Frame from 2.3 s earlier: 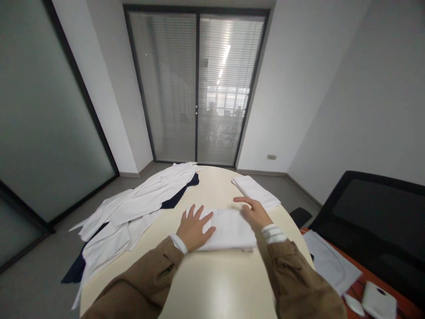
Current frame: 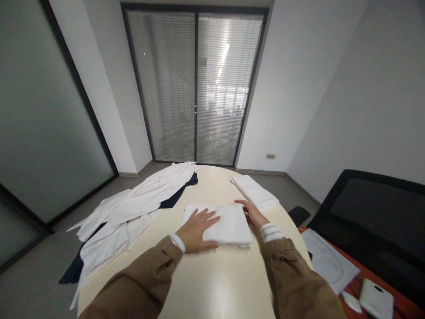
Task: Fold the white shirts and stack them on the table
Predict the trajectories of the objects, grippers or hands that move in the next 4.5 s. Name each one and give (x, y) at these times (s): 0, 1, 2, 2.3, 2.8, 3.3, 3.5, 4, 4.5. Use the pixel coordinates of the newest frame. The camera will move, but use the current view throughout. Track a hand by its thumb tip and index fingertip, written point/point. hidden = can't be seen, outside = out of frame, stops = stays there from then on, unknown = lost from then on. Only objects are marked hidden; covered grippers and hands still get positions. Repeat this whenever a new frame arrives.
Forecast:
white shirt: (218, 224) (207, 209) (217, 224) (217, 231) (216, 230) (215, 230) (215, 231) (213, 224) (216, 217)
left hand: (218, 248)/(221, 218) (206, 219)/(210, 208) (199, 204)/(193, 205) (194, 208)/(192, 208) (214, 228)/(213, 211) (209, 219)/(205, 207) (204, 214)/(202, 210) (199, 208)/(198, 209) (207, 216)/(205, 216)

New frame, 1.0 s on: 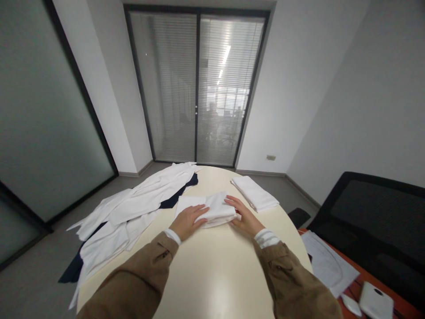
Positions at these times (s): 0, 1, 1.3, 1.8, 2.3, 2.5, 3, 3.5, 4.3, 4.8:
white shirt: (207, 210) (218, 225) (217, 232) (216, 231) (215, 231) (215, 232) (213, 225) (216, 218) (215, 200) (248, 183)
left hand: (206, 220)/(210, 208) (199, 205)/(193, 205) (194, 208)/(192, 208) (214, 229)/(213, 212) (209, 220)/(205, 207) (204, 215)/(202, 211) (199, 209)/(198, 210) (207, 217)/(205, 216) (210, 214)/(207, 210) (209, 221)/(209, 212)
right hand: (231, 219)/(224, 202) (237, 202)/(236, 201) (232, 209)/(235, 213) (222, 221)/(217, 208) (220, 214)/(216, 207) (223, 212)/(221, 205) (237, 202)/(241, 194) (229, 206)/(233, 219) (229, 207)/(231, 193) (255, 188)/(261, 179)

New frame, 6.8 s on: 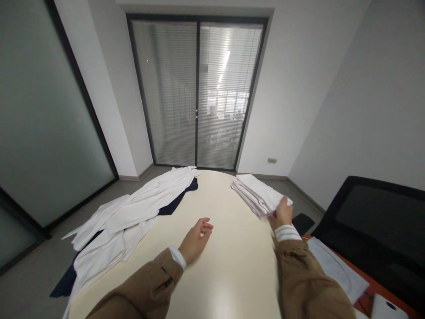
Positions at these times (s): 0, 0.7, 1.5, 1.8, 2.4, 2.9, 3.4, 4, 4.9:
white shirt: (140, 202) (140, 202) (140, 202) (136, 203) (159, 206) (166, 200) (174, 217) (171, 215) (185, 213)
left hand: (210, 231)/(210, 222) (210, 232)/(211, 222) (153, 204)/(154, 199) (165, 200)/(167, 196) (205, 229)/(211, 224) (171, 214)/(176, 207) (208, 252)/(215, 235) (198, 227)/(193, 208) (186, 207)/(195, 206)
right hand: (283, 195)/(281, 197) (253, 206)/(253, 198) (235, 212)/(232, 205) (234, 213)/(231, 206) (217, 226)/(208, 219) (222, 216)/(217, 212) (214, 229)/(209, 218) (209, 234)/(211, 208) (210, 226)/(212, 212)

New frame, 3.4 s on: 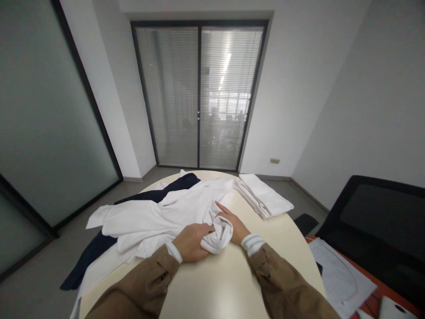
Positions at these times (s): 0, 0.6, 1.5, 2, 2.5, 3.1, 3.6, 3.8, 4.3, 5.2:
white shirt: (178, 214) (175, 213) (188, 211) (201, 210) (198, 216) (202, 231) (201, 240) (201, 237) (198, 229) (200, 224)
left hand: (211, 248)/(218, 232) (201, 225)/(196, 207) (190, 205)/(198, 204) (174, 196)/(175, 194) (151, 203)/(150, 197) (181, 214)/(187, 213) (186, 216)/(182, 216) (177, 205)/(175, 207) (179, 205)/(163, 189) (192, 219)/(191, 204)
right hand: (216, 227)/(212, 217) (212, 232)/(214, 207) (213, 224)/(214, 211) (239, 204)/(234, 203) unknown

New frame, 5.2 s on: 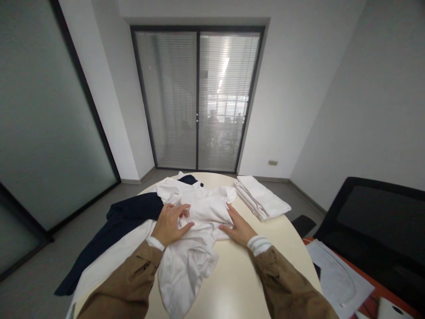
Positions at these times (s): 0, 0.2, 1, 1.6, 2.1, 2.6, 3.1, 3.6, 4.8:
white shirt: (198, 226) (199, 227) (199, 221) (204, 219) (203, 218) (206, 222) (206, 222) (210, 231) (211, 241)
left hand: (190, 221)/(189, 206) (194, 240)/(197, 218) (177, 206)/(184, 203) (194, 225)/(195, 205) (185, 215)/(189, 212) (180, 216)/(183, 216) (191, 228)/(190, 234) (205, 252)/(207, 259) (183, 243)/(186, 238)
right hand: (222, 229)/(220, 208) (227, 216)/(224, 209) (237, 206)/(244, 197) (226, 225)/(227, 202) (235, 211)/(232, 210) (265, 200)/(265, 198) (265, 192)/(263, 192) (244, 190)/(250, 174) (260, 209)/(256, 210)

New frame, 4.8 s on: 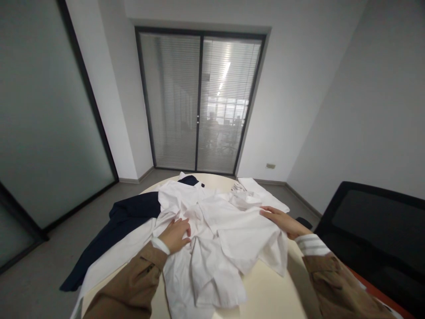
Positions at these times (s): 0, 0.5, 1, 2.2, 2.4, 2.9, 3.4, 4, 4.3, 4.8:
white shirt: (214, 239) (215, 237) (218, 247) (208, 245) (208, 243) (210, 235) (212, 237) (212, 236) (212, 240) (205, 243)
left hand: (186, 241)/(189, 236) (204, 257)/(208, 238) (197, 236)/(190, 250) (171, 210)/(169, 201) (171, 210)/(169, 199) (174, 190)/(163, 179) (169, 181)/(167, 180) (188, 199)/(187, 192) (209, 244)/(204, 256) (172, 233)/(165, 234)
right hand: (261, 209)/(256, 210) (264, 231)/(257, 209) (274, 240)/(268, 227) (222, 236)/(220, 230) (233, 195)/(232, 192) (243, 195)/(245, 193) (251, 178)/(252, 178) (236, 187)/(236, 182) (218, 242)/(212, 215) (226, 249)/(216, 215)

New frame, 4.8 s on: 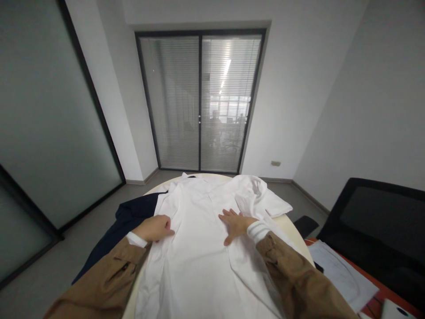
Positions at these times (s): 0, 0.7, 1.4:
left hand: (173, 233)/(167, 234) (161, 186)/(162, 183) (179, 206)/(178, 199)
right hand: (227, 249)/(217, 215) (205, 286)/(189, 238) (217, 199)/(219, 194)

